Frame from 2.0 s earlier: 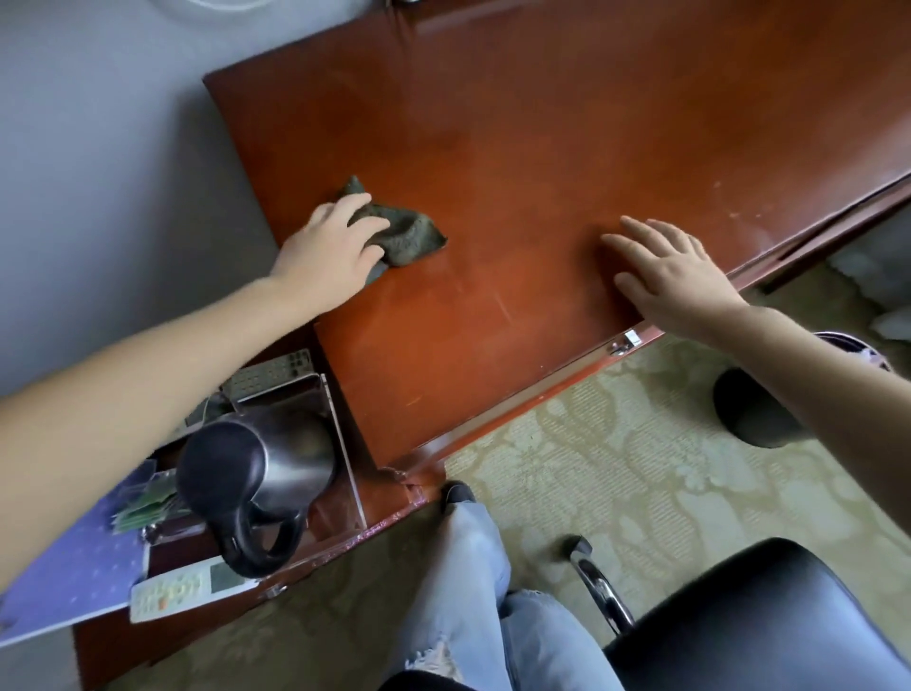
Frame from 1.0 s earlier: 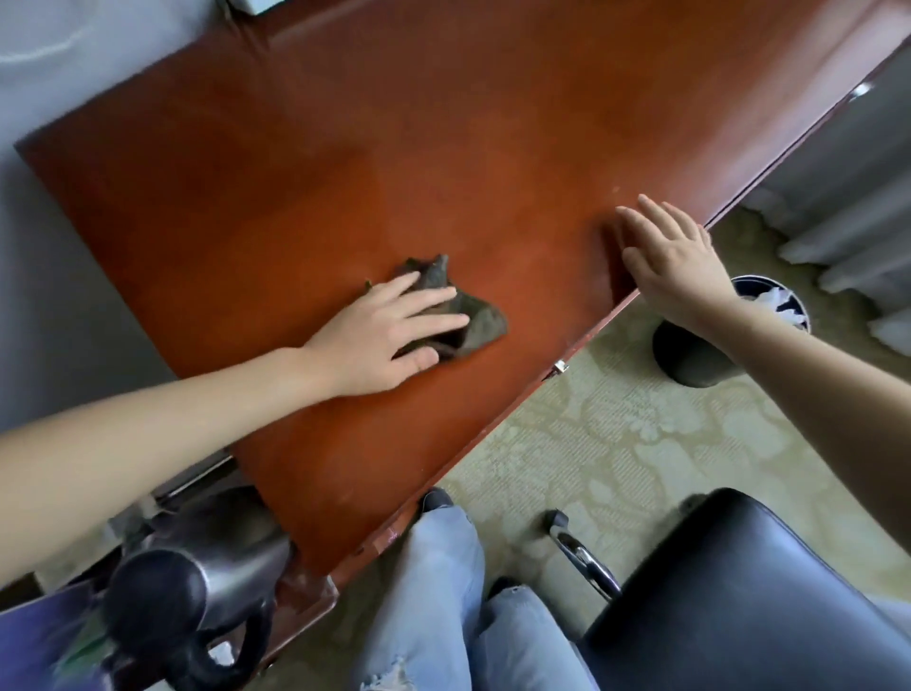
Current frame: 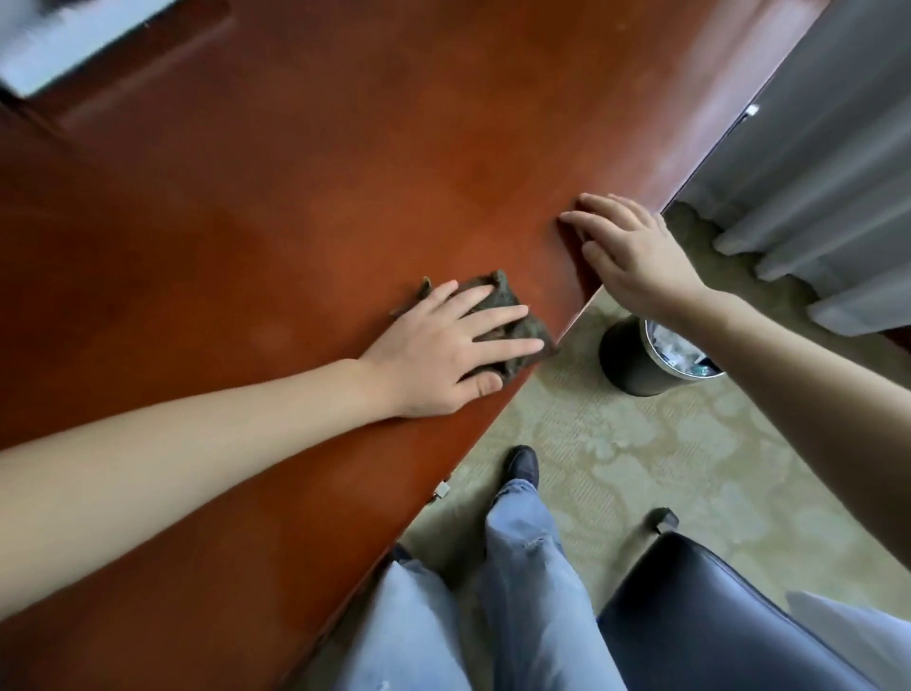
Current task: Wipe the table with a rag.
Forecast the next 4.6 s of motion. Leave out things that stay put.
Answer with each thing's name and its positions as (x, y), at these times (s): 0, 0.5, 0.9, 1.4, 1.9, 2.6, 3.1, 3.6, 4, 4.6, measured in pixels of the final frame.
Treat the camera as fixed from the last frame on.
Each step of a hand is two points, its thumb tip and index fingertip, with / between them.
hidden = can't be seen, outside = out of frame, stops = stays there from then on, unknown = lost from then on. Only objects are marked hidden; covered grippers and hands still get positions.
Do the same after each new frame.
dark green rag: (491, 325) (642, 323) (552, 186) (646, 95) (739, 15) outside (664, 69) (703, 29) (640, 18) (609, 91)
left hand: (499, 372)/(527, 339) (655, 337)/(662, 345) (604, 129)/(570, 40) outside outside outside outside outside outside (609, 28)/outside
right hand: (585, 241)/(566, 217) (632, 215)/(604, 218) (634, 83)/(623, 92) outside outside outside (789, 25)/(804, 11) outside outside (681, 33)/outside

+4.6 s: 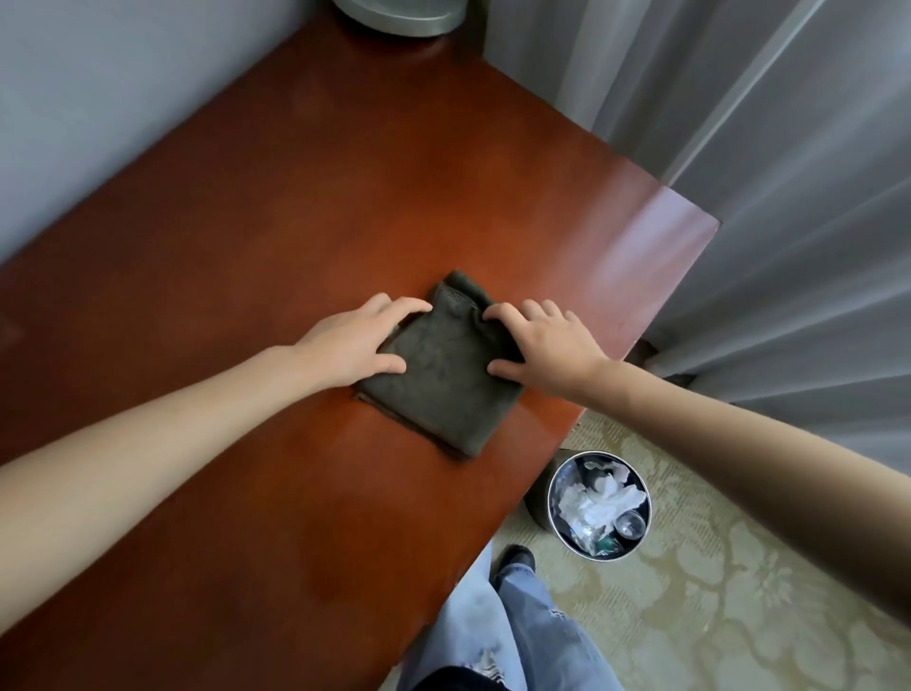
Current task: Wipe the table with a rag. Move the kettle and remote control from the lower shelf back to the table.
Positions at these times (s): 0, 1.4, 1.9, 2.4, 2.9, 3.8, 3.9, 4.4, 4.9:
dark green rag: (444, 365) (505, 356) stops
left hand: (406, 361)/(426, 302) (296, 665)/(280, 581) outside outside outside outside outside outside outside
right hand: (486, 363)/(487, 308) (379, 642)/(353, 585) outside outside outside outside outside outside outside

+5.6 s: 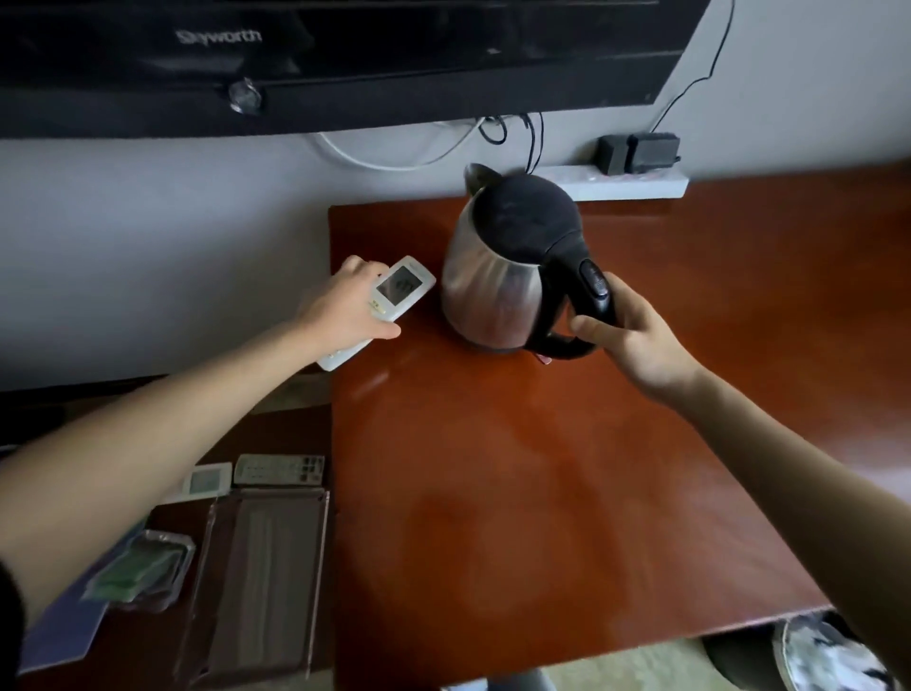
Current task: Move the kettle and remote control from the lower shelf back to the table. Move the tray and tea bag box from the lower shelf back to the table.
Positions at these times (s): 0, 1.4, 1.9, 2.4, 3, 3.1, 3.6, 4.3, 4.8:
steel electric kettle: (515, 264) (543, 211) (550, 209) (535, 223) stops
white air-conditioner remote: (379, 309) (391, 285) (403, 279) stops
clear acrylic tray: (259, 584) (259, 584) (259, 584) (259, 584) (259, 584) (259, 584) (259, 584) (275, 585) (250, 618)
clear box of green tea bags: (135, 573) (135, 573) (135, 573) (135, 573) (135, 573) (135, 573) (135, 573) (140, 578) (143, 632)
left hand: (398, 331)/(387, 276) (423, 334)/(382, 258) (428, 323)/(398, 259) (430, 388)/(446, 344) outside/(299, 666) outside outside/(179, 643) (140, 598)/(150, 543) (139, 659)/(166, 592)
right hand: (570, 327)/(570, 299) (557, 284)/(559, 250) (569, 275)/(572, 245) (523, 387)/(511, 356) outside outside outside (303, 679)/(327, 650) outside/(304, 675)

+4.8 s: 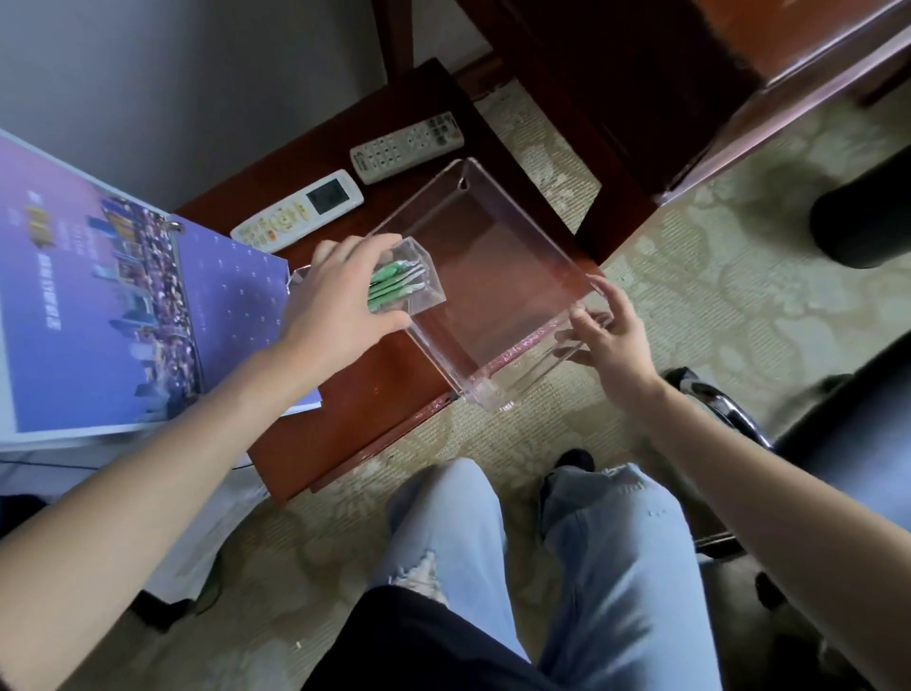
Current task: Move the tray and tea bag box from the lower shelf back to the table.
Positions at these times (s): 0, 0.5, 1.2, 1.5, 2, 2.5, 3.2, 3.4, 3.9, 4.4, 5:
clear acrylic tray: (477, 285) (642, 235) outside outside outside outside outside outside outside outside outside
clear box of green tea bags: (399, 279) (546, 84) outside outside outside outside outside outside outside outside outside
left hand: (410, 314)/(396, 233) (563, 188)/outside outside outside outside outside outside outside outside outside outside
right hand: (570, 315)/(583, 277) (838, 178)/(838, 87) outside outside outside outside outside outside outside outside outside

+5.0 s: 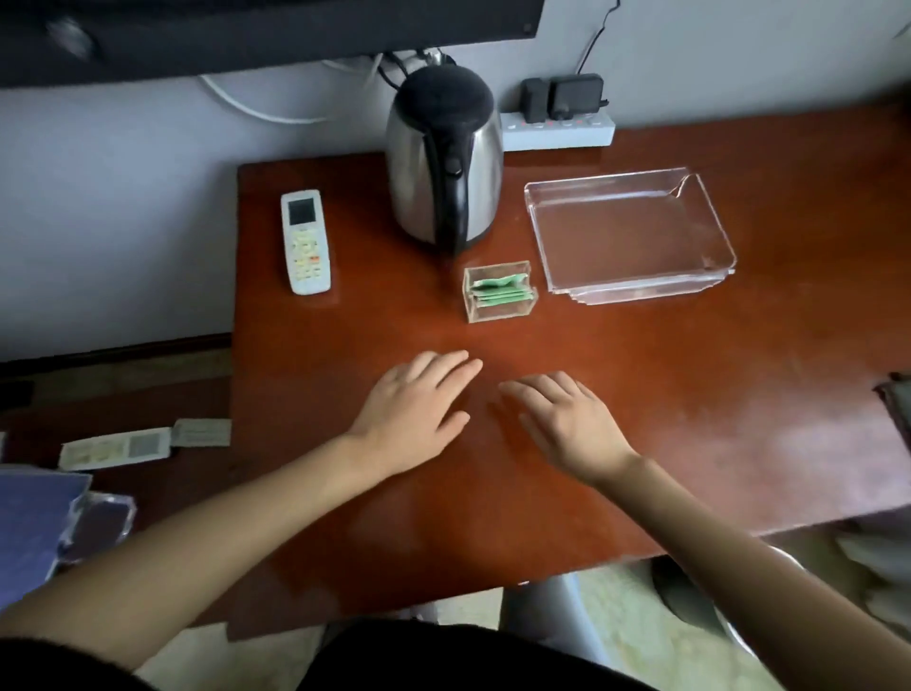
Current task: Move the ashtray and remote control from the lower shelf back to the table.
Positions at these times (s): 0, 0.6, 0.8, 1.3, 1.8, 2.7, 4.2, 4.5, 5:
glass ashtray: (97, 526) (97, 526) (97, 526) (97, 526) (97, 526) (118, 543) (221, 452) (315, 401) (319, 383)
grey TV remote: (202, 432) (202, 432) (202, 432) (202, 432) (202, 432) (186, 512) (349, 468) (425, 392) (380, 337)
left hand: (462, 419)/(467, 370) (207, 686)/(258, 620) outside/(173, 660) outside/(12, 677) (96, 594)/(125, 504) (90, 589)/(138, 514) (199, 523)/(250, 393) (305, 460)/(336, 345) (335, 432)/(328, 331)
right hand: (523, 411)/(508, 385) outside/(316, 651) outside/(221, 690) outside (161, 528)/(173, 489) (193, 540)/(202, 489) (337, 515)/(378, 447) (415, 434)/(447, 376) (392, 367)/(385, 311)

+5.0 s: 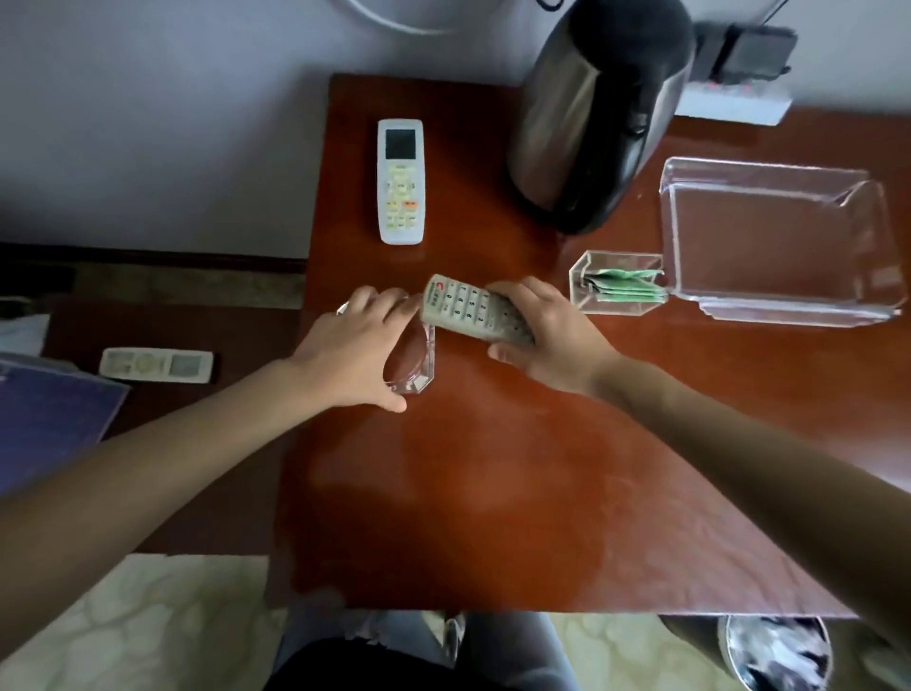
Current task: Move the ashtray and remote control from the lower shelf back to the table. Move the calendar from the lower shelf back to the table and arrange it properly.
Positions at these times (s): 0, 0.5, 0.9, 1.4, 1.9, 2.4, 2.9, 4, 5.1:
glass ashtray: (396, 349) (375, 348) (382, 345) (435, 319) (430, 320) stops
grey TV remote: (478, 312) (469, 315) (472, 302) (509, 312) (505, 314) (502, 322) (502, 322) (502, 322) hidden
purple desk calendar: (50, 420) (50, 420) (50, 420) (50, 420) (50, 420) (50, 420) (50, 420) (57, 436) (163, 243)
left hand: (408, 408)/(416, 292) (373, 410)/(384, 286) (377, 405)/(380, 286) (432, 376)/(433, 263) (415, 362)/(421, 272) (195, 543)/(254, 493) outside/(59, 561) outside outside
right hand: (486, 348)/(487, 282) (499, 334)/(509, 275) (437, 301)/(510, 256) (482, 315)/(544, 271) (496, 329)/(538, 284) (292, 537)/(313, 490) (102, 665)/(135, 618) (6, 448)/(49, 424) (160, 397)/(185, 351)

